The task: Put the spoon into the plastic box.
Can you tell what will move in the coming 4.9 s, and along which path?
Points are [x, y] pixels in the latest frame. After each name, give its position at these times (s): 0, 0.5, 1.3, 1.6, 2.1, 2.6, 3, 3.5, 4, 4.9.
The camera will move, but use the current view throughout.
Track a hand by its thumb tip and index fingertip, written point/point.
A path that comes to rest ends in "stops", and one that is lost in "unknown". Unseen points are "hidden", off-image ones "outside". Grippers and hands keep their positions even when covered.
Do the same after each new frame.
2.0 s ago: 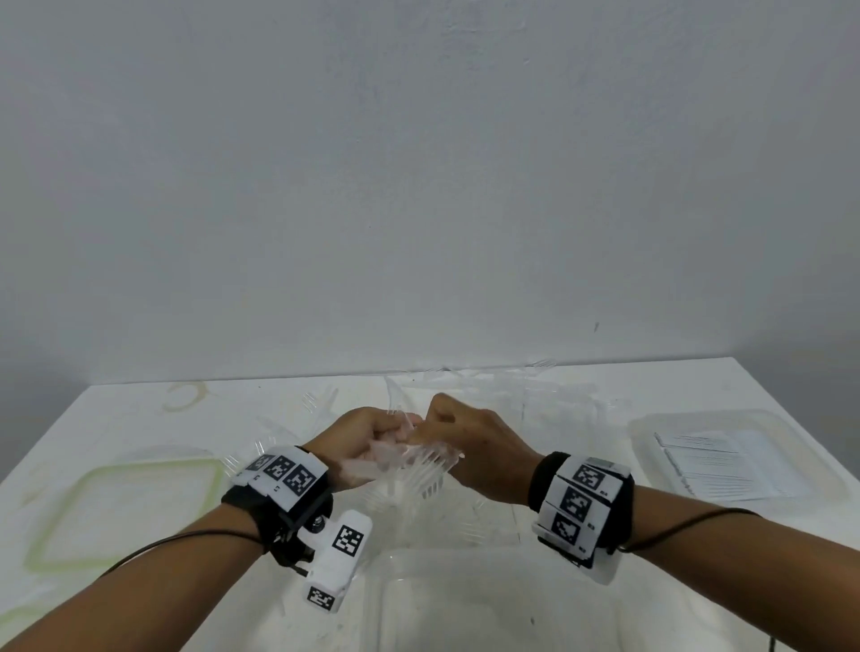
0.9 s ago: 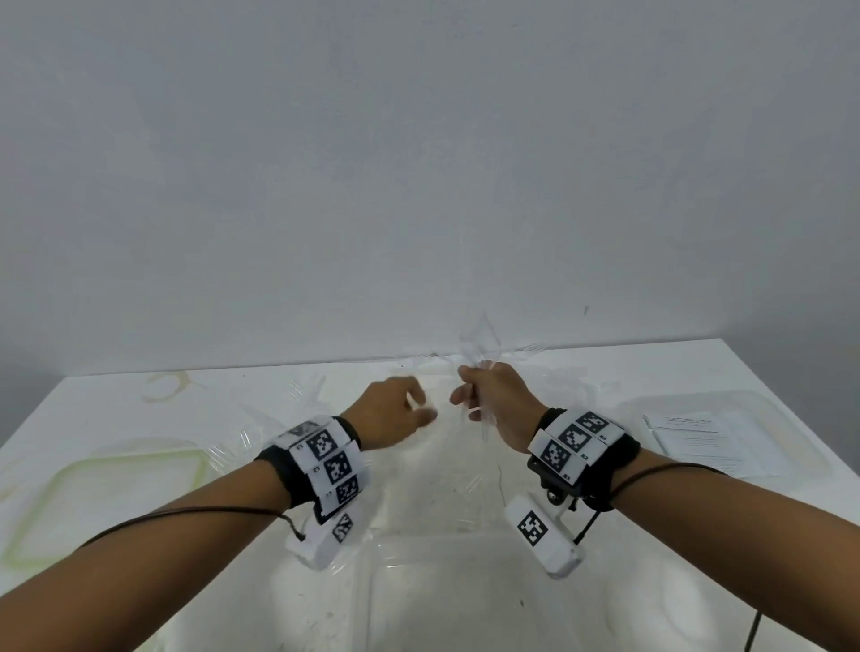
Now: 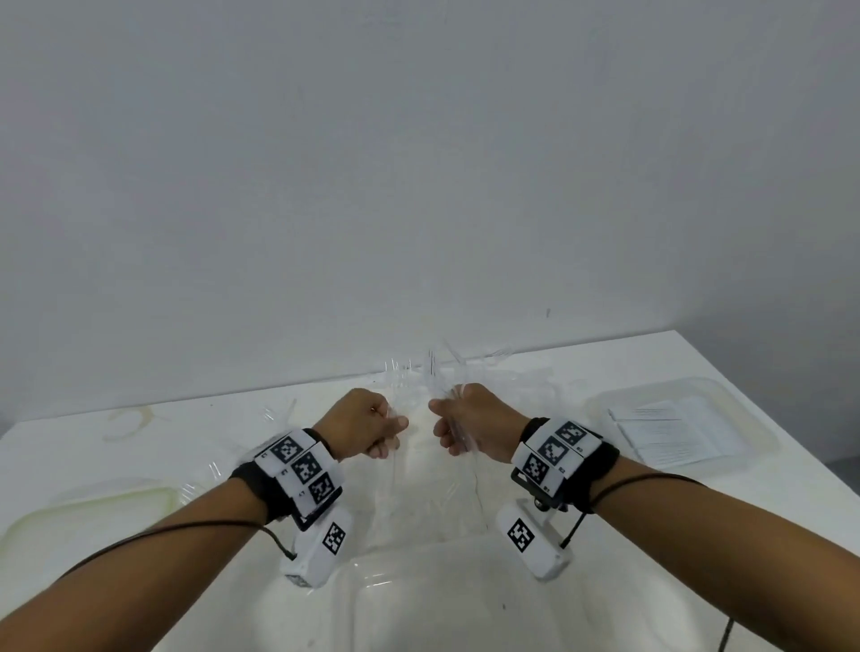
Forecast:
bunch of clear plastic forks: [456, 414] [414, 453] [399, 542] [407, 581] [407, 601] [449, 639] outside outside outside outside
left hand: [404, 421]/[389, 431] [387, 450]/[400, 465] [383, 484]/[401, 478] [395, 495]/[399, 463] [394, 509]/[403, 479] [414, 645]/[427, 580] outside/[429, 633] outside outside [424, 649]/outside
right hand: [431, 405]/[437, 413] [397, 431]/[394, 448] [373, 541]/[377, 538] [382, 583]/[378, 579] [378, 610]/[390, 614] [454, 631]/[463, 642] outside [474, 651]/[473, 635] [476, 647]/[475, 643] [503, 495]/[499, 491]

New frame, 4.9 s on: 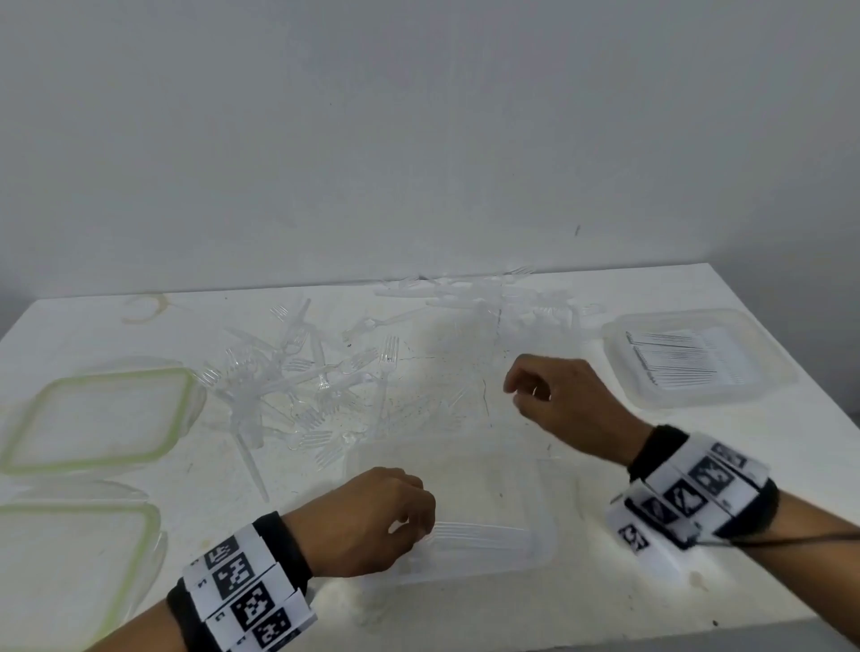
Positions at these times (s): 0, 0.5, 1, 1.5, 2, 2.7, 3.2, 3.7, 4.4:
bunch of clear plastic forks: hidden hidden hidden hidden [478, 334] [559, 297] [595, 396] [587, 395] [627, 321]
left hand: [427, 518]/[432, 530] [420, 545]/[438, 536] [433, 540]/[444, 523] [433, 520]/[444, 500] [420, 378]/[425, 384] [425, 394]/[410, 387] [475, 360]/[472, 369] [518, 407]/[511, 392] [489, 382]/[488, 381]
right hand: [514, 397]/[510, 392] [493, 431]/[489, 402] [508, 390]/[498, 388] [487, 352]/[475, 344] [482, 350]/[479, 341] [570, 320]/[580, 322] [611, 402]/[622, 405] [605, 411]/[618, 417] [627, 339]/[635, 356]

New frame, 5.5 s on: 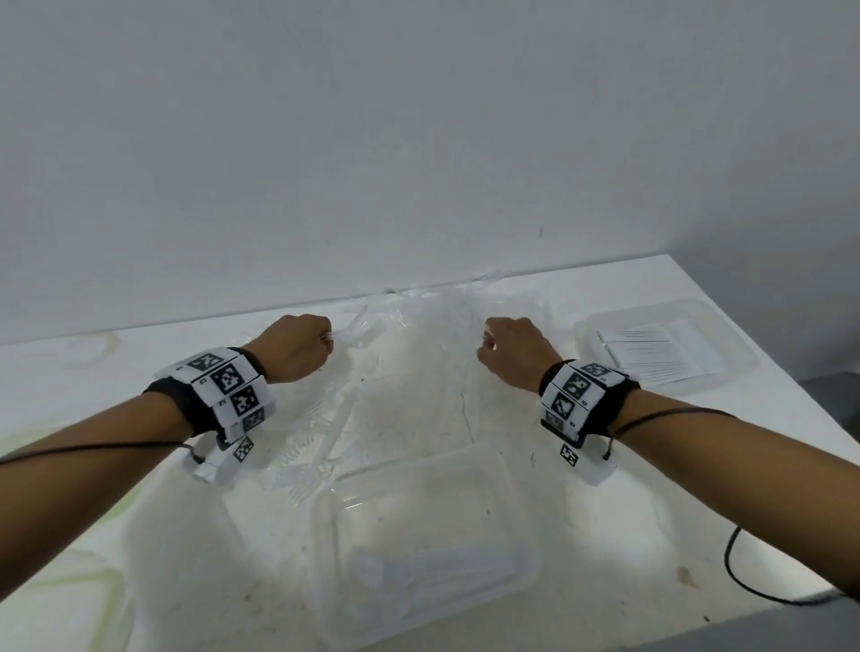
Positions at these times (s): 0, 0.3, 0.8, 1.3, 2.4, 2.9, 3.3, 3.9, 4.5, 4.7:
bunch of clear plastic forks: [484, 332] [461, 336] [443, 338] [435, 340] [449, 332] [448, 325] [440, 333] [418, 321] [427, 313] [421, 337]
left hand: [317, 342]/[323, 354] [310, 349]/[314, 364] [306, 353]/[302, 370] [369, 385]/[352, 376] [311, 343]/[312, 358] [332, 365]/[323, 375] [370, 295]/[357, 291] [398, 323]/[401, 316] [396, 314]/[413, 324] [399, 319]/[417, 331]
right hand: [484, 348]/[493, 348] [453, 356]/[476, 348] [436, 352]/[459, 353] [428, 359]/[450, 357] [449, 356]/[461, 351] [460, 351]/[452, 349] [432, 356]/[428, 354] [405, 350]/[417, 342] [392, 294]/[392, 310] [397, 301]/[388, 321]

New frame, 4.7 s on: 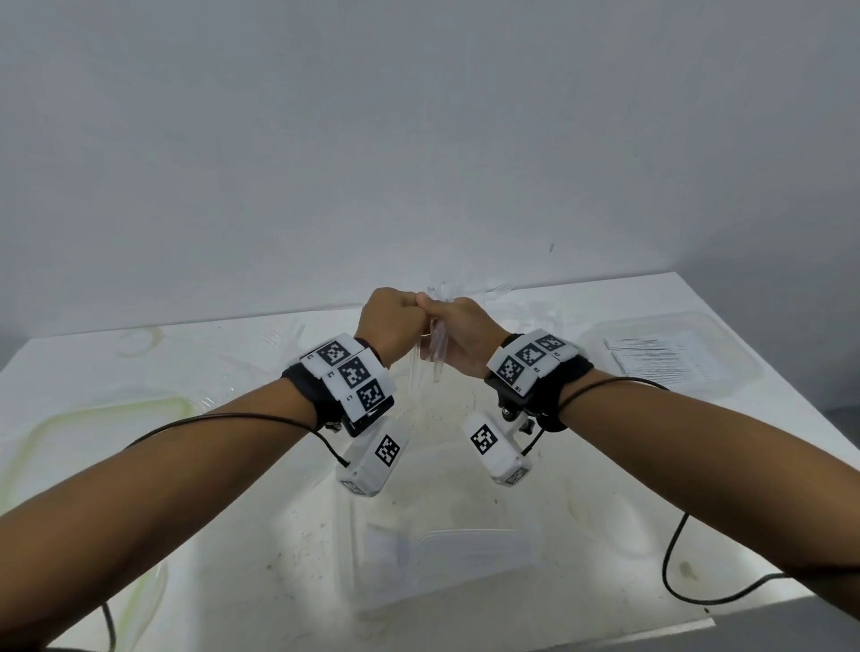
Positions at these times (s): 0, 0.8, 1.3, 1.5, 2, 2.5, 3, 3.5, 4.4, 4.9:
bunch of clear plastic forks: [437, 333] [436, 340] [438, 354] [435, 362] [439, 365] [440, 361] [436, 361] [434, 363] stops
left hand: [418, 316]/[433, 327] [450, 310]/[440, 322] [433, 329]/[431, 338] [427, 320]/[435, 339] [439, 306]/[448, 348] [424, 294]/[437, 302] [407, 308]/[421, 285] [415, 299]/[402, 296] [417, 317]/[412, 316] [419, 312]/[416, 315]
right hand: [416, 300]/[407, 319] [413, 361]/[410, 355] [404, 371]/[410, 373] [407, 368]/[406, 374] [401, 373]/[408, 378] [406, 363]/[396, 368] [407, 376]/[407, 374] [410, 375]/[412, 376] [404, 346]/[393, 356] [403, 359]/[396, 369]

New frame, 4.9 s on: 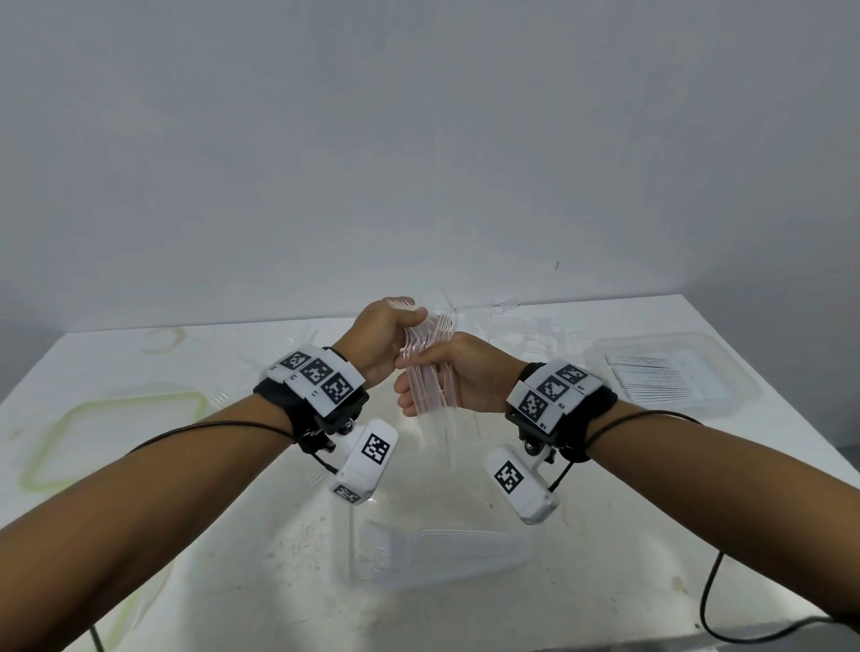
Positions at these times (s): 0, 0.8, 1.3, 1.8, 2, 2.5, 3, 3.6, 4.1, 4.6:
left hand: [424, 317]/[420, 320] [449, 325]/[436, 321] [415, 306]/[394, 311] [432, 305]/[425, 321] [434, 296]/[431, 317] [428, 276]/[442, 313] [453, 311]/[432, 295] [440, 314]/[431, 329] [431, 302]/[452, 317] [427, 332]/[423, 332]
right hand: [405, 360]/[398, 368] [406, 351]/[392, 375] [427, 358]/[424, 364] [414, 335]/[416, 366] [411, 336]/[411, 373] [407, 377]/[404, 377] [404, 369]/[433, 369] [408, 372]/[410, 373] [420, 355]/[409, 365] [413, 377]/[415, 389]

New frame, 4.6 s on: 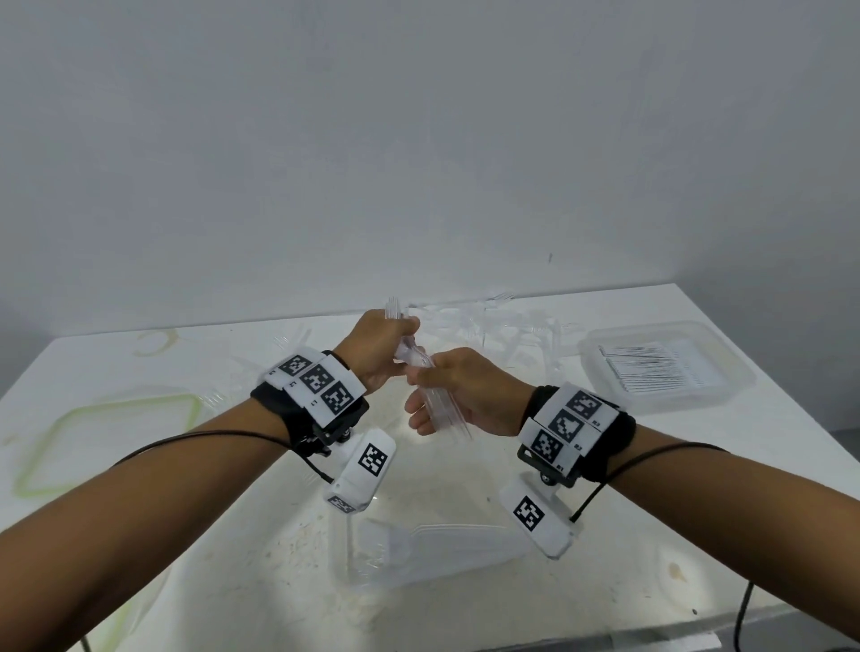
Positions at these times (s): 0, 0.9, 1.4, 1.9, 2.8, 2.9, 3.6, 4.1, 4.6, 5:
bunch of clear plastic forks: [425, 370] [424, 387] [426, 387] [429, 408] [423, 484] [426, 485] [422, 509] [431, 526] [431, 527] [428, 536]
left hand: [420, 327]/[416, 328] [399, 349]/[412, 352] [408, 342]/[412, 342] [410, 352]/[415, 340] [394, 498]/[400, 476] [397, 500]/[399, 479] [400, 508]/[395, 502] [407, 516]/[417, 475] [405, 519]/[414, 509] [395, 526]/[384, 539]
right hand: [406, 373]/[409, 385] [413, 374]/[409, 388] [412, 375]/[406, 388] [408, 405]/[416, 420] [436, 497]/[443, 492] [439, 493]/[442, 492] [434, 513]/[433, 484] [457, 479]/[464, 472] [466, 485]/[473, 492] [458, 498]/[467, 512]

